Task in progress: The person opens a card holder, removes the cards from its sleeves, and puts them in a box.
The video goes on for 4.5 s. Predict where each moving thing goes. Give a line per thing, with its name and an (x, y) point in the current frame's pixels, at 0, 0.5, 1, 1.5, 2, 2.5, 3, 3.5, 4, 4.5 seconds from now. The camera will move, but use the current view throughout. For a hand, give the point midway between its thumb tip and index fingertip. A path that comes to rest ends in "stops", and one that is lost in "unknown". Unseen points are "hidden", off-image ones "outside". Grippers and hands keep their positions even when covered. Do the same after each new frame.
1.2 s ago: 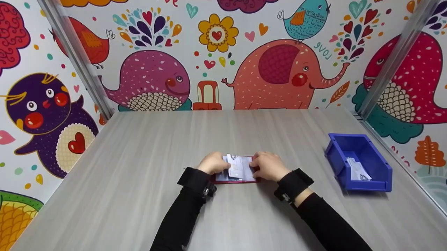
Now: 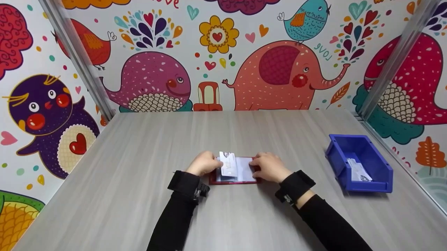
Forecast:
white card: (228, 164) (231, 161) (238, 160) (242, 159) (246, 160) (248, 159) (256, 159) (279, 153) (301, 149) (329, 144)
left hand: (217, 168) (220, 167) (225, 166) (229, 166) (232, 167) (235, 166) (232, 164) (217, 168) (215, 171) (216, 172)
right hand: (251, 173) (251, 168) (248, 166) (250, 166) (253, 166) (256, 165) (264, 163) (286, 158) (308, 154) (338, 151)

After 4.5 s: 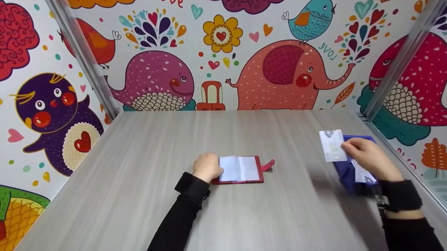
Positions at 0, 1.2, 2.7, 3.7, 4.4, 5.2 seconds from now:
white card: (333, 145) (362, 171) stops
right hand: (342, 152) (383, 156) (286, 157) (257, 167) (255, 171) unknown

